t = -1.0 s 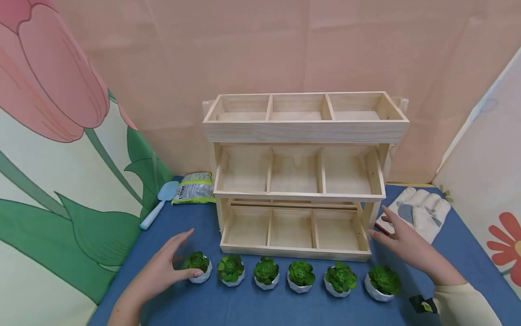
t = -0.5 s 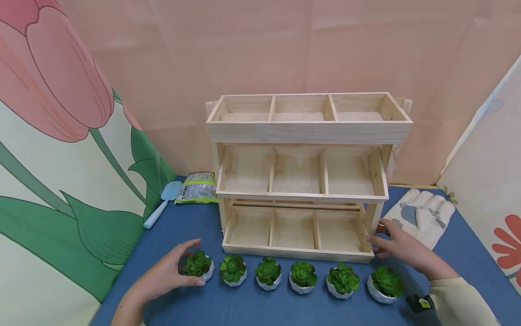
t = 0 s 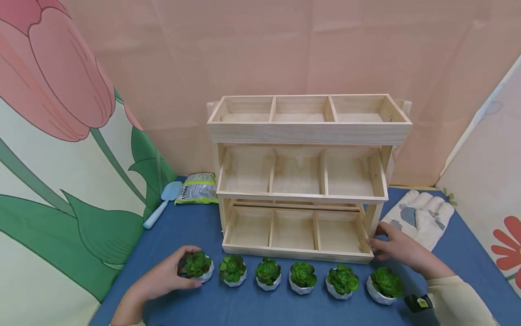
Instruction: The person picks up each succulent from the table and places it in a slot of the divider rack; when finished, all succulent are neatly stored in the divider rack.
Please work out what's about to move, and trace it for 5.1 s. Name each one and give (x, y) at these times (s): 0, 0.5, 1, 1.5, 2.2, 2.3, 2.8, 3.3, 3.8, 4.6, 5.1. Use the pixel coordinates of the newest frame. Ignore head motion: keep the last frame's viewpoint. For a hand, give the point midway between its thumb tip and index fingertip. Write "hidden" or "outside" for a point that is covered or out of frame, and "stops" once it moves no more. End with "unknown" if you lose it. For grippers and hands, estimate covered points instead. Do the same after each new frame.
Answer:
green succulent in white pot: (199, 266) (199, 266) (199, 267) (198, 264) (201, 259) (202, 258) (209, 245) (223, 234) (244, 226) (254, 227) (256, 228)
left hand: (198, 265) (197, 266) (198, 267) (198, 263) (201, 257) (202, 256) (207, 245) (221, 234) (241, 226) (252, 225) (256, 227)

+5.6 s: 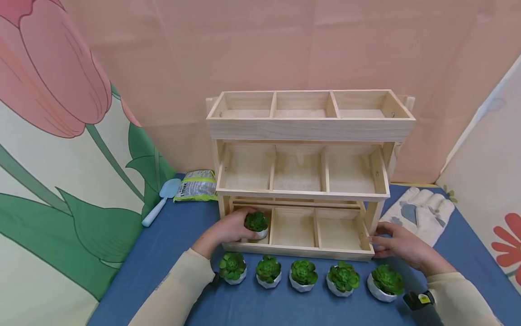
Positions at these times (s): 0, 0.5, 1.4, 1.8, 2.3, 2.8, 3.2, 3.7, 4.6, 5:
green succulent in white pot: (233, 268) (233, 268) (233, 268) (233, 268) (233, 268) (233, 268) (233, 268) (233, 268) (230, 261) (234, 253)
left hand: (256, 225) (254, 223) (222, 250) (223, 263) (227, 266) (229, 268) (231, 267) (231, 267) (228, 260) (231, 252)

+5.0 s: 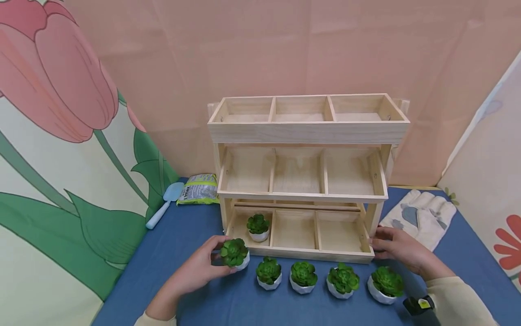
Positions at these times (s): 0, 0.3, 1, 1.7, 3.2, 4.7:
green succulent in white pot: (235, 254) (241, 246) (261, 231) (277, 224) (296, 228) (299, 230)
left hand: (232, 253) (237, 244) (257, 231) (274, 224) (293, 230) (297, 228)

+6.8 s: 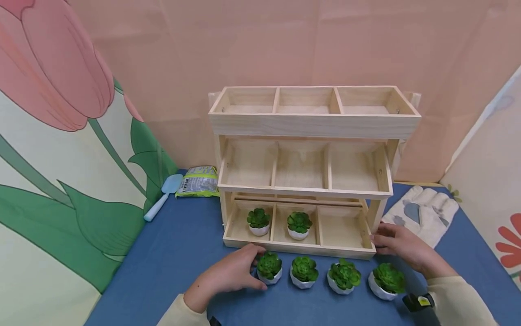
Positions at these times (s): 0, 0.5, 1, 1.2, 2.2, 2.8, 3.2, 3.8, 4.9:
green succulent in white pot: (269, 268) (270, 268) (269, 268) (269, 268) (275, 254) (305, 241) (317, 233) (334, 227) (350, 228)
left hand: (264, 269) (265, 268) (266, 269) (266, 268) (271, 254) (299, 241) (312, 234) (329, 226) (348, 227)

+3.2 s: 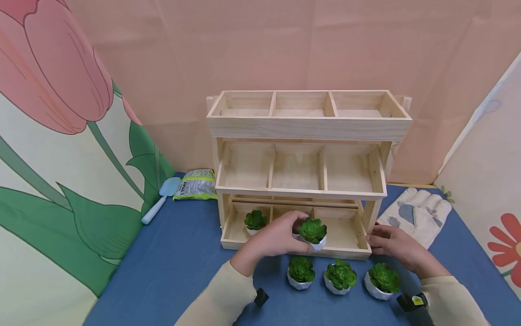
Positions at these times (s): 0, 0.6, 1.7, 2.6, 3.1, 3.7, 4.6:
green succulent in white pot: (313, 234) (330, 227) (346, 228) (345, 233) stops
left hand: (309, 234) (325, 227) (344, 228) (340, 234) (340, 229) (322, 220) (268, 218)

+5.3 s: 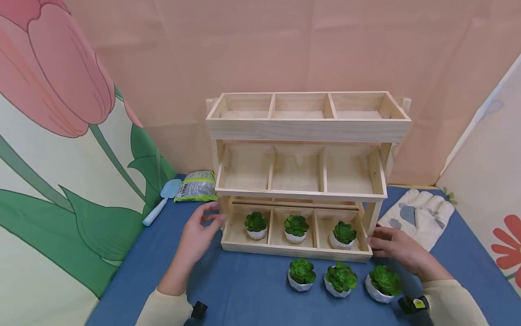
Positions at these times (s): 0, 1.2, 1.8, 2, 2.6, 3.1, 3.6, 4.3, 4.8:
left hand: (218, 210) (221, 224) stops
right hand: (363, 233) (364, 232) (364, 232) (366, 231) (391, 240) (400, 248) (394, 267) (391, 277) (389, 279)

